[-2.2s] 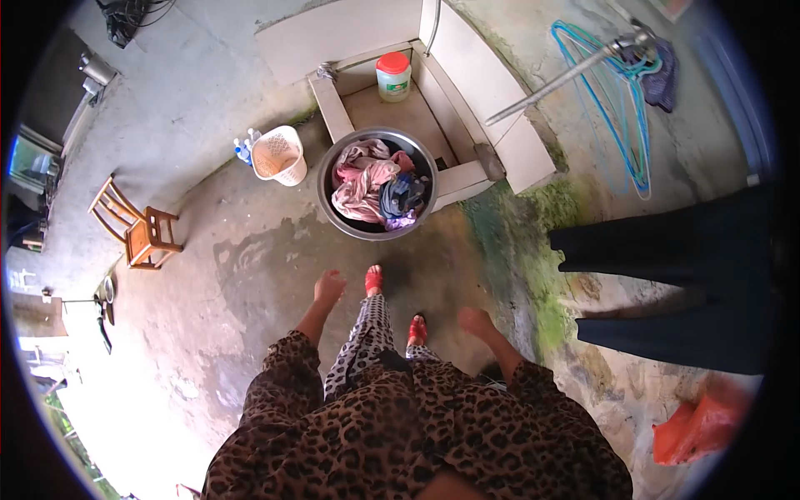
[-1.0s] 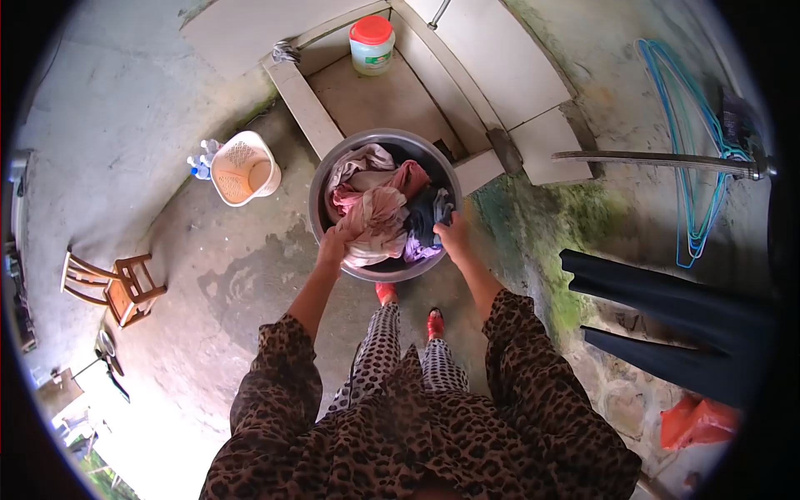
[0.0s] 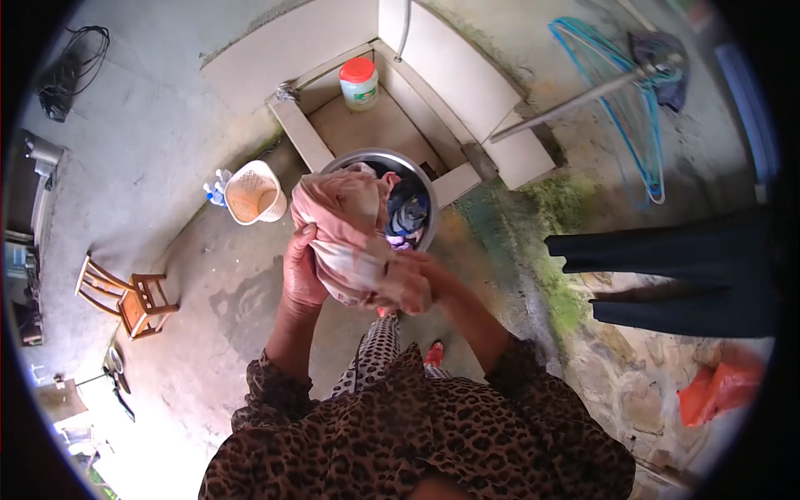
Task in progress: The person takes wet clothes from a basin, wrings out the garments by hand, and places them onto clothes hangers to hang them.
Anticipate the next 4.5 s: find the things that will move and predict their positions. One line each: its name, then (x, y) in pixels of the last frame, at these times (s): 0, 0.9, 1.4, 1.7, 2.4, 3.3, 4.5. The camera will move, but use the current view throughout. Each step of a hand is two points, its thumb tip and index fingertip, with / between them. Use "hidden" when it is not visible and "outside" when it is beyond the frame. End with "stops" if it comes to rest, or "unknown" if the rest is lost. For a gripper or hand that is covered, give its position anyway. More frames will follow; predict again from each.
pink floral pants: (352, 237) (647, 432) (694, 436) hidden (686, 451) (650, 473) (642, 427)
left hand: (305, 229)/(326, 202) (606, 388)/(612, 390) (585, 366)/(566, 368) unknown

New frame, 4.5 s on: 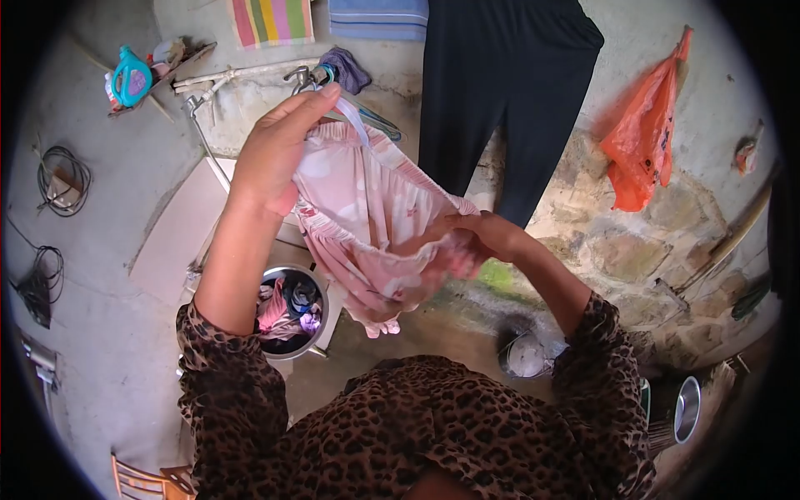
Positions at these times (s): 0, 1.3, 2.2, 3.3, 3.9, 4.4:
pink floral pants: (375, 237) (431, 221) (425, 243) (419, 254) (437, 252) (420, 218)
left hand: (327, 89)/(340, 101) (330, 153)/(353, 157) (363, 130)/(378, 141) (381, 136)/(388, 147) (398, 156)/(403, 149) (329, 163)/(334, 134)
right hand: (453, 235)/(445, 241) (534, 173)/(511, 140) (501, 187)/(499, 204) (485, 232)/(489, 229) (507, 141)/(497, 148) (502, 79)/(496, 84)

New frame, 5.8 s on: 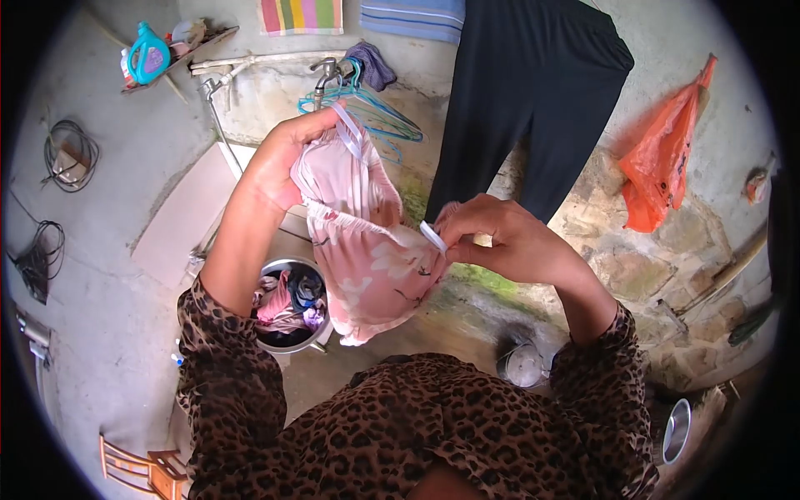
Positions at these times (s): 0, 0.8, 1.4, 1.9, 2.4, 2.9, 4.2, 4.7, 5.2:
pink floral pants: (369, 250) (380, 241) (387, 244) (375, 247) (366, 265) (316, 269) (288, 235) (350, 233) (366, 243)
blue wire hanger: hidden hidden hidden hidden hidden hidden (465, 189) (379, 279) (351, 267)
left hand: (332, 103)/(348, 111) (338, 121)/(347, 142) (361, 195)/(352, 173) (370, 195)/(340, 181) (346, 197)/(336, 216) (311, 210)/(307, 217) (277, 138)/(287, 150) (361, 129)/(356, 148) (387, 142)/(380, 158)
right hand: (458, 252)/(452, 243) (428, 160)/(433, 163) (439, 161)/(448, 158) (425, 176)/(433, 164) (398, 223)/(400, 210) (375, 162)/(377, 159) (529, 192)/(524, 186) (456, 214)/(450, 237) (403, 196)/(403, 224)

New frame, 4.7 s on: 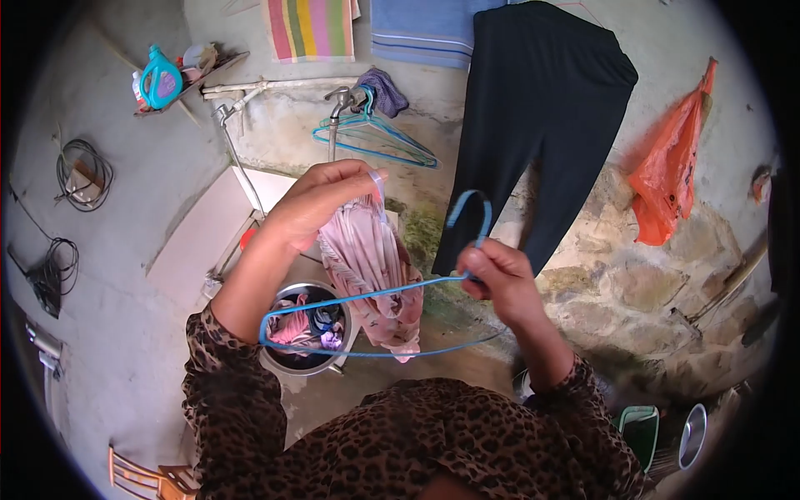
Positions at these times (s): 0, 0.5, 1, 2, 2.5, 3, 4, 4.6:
pink floral pants: (372, 272) (387, 280) (398, 286) (435, 268) (444, 260) (434, 262) (467, 229) (425, 233)
blue wire hanger: (400, 312) (374, 302) (407, 277) (451, 182) (482, 188) (465, 212) (495, 165) (449, 161)
left hand: (380, 174)/(376, 192) (405, 186)/(399, 200) (413, 215)/(425, 207) (385, 212)/(377, 196) (379, 192)/(383, 185) (342, 133)/(346, 125) (421, 136)/(423, 109) (387, 132)/(368, 136)
right hand: (470, 251)/(465, 272) (421, 236)/(422, 261) (424, 256)/(429, 253) (527, 142)/(530, 136) (548, 195)/(560, 189) (528, 207)/(540, 203) (512, 120)/(523, 118) (525, 149)/(543, 143)

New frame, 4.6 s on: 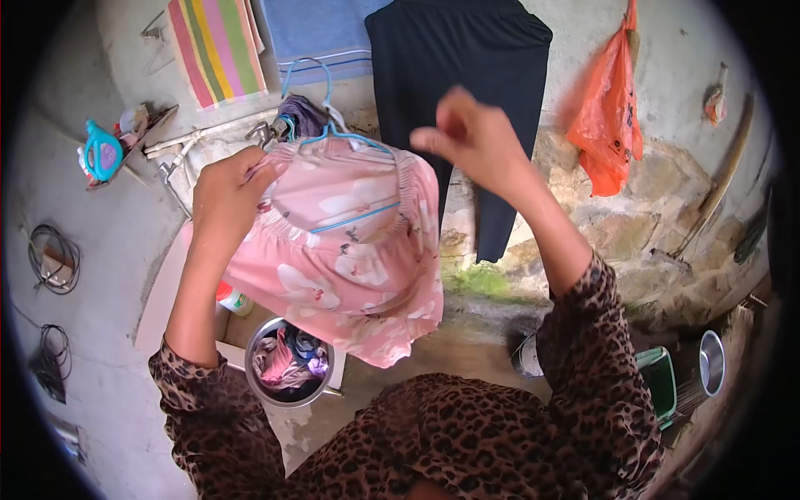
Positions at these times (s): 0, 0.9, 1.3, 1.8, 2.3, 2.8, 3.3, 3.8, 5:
pink floral pants: (338, 250) (337, 276) (345, 279) (329, 285) (322, 280) (322, 279) (348, 262) (346, 271) (357, 236)
blue wire hanger: (344, 175) (287, 217) (298, 233) (290, 232) (263, 218) (267, 216) (272, 223) (260, 197) (302, 124)
left hand: (278, 166)/(265, 173) (225, 229)/(220, 231) (241, 239)/(232, 240) (228, 235)/(227, 229) (205, 234)/(207, 233) (210, 231)/(213, 231) (229, 232)/(229, 228) (215, 212)/(219, 214) (176, 219)/(187, 210)
right hand: (416, 142)/(439, 130) (424, 197)/(414, 187) (426, 166)/(421, 168) (382, 160)/(377, 170) (413, 179)/(409, 163) (395, 167)/(392, 156) (330, 155)/(339, 154) (349, 143)/(362, 141) (394, 93)/(420, 111)

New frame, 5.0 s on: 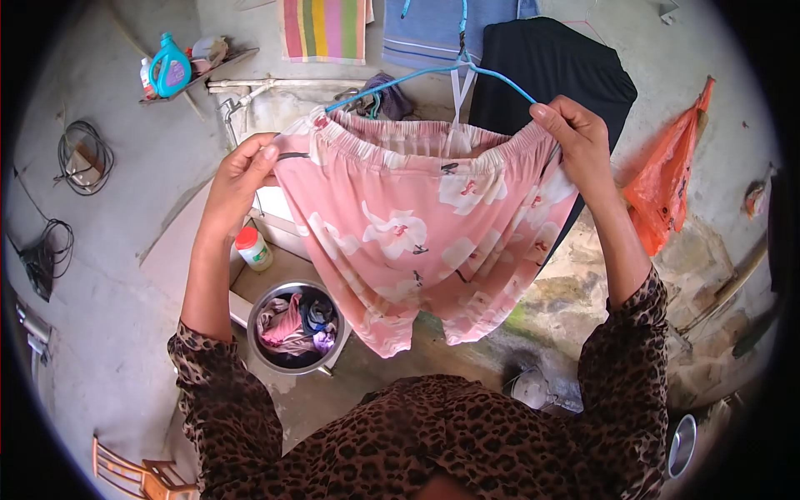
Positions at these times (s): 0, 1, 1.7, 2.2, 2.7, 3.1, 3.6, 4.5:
pink floral pants: (422, 225) (526, 179) (521, 157) (516, 159) (532, 161) stops
blue wire hanger: (450, 102) (597, 38) (583, 36) (578, 38) hidden hidden hidden hidden
left hand: (273, 146)/(283, 142) (419, 208)/(421, 209) (434, 182)/(434, 187) (417, 199)/(418, 198) (352, 356)/(352, 357) (355, 410)/(355, 413) (327, 415)/(331, 418) (298, 434)/(303, 436)
right hand: (535, 108)/(546, 131) (650, 68)/(653, 90) (627, 60)/(629, 75) (631, 74)/(627, 71) (601, 231)/(597, 239) (475, 354)/(476, 359) (425, 357)/(427, 361) (281, 324)/(269, 316)

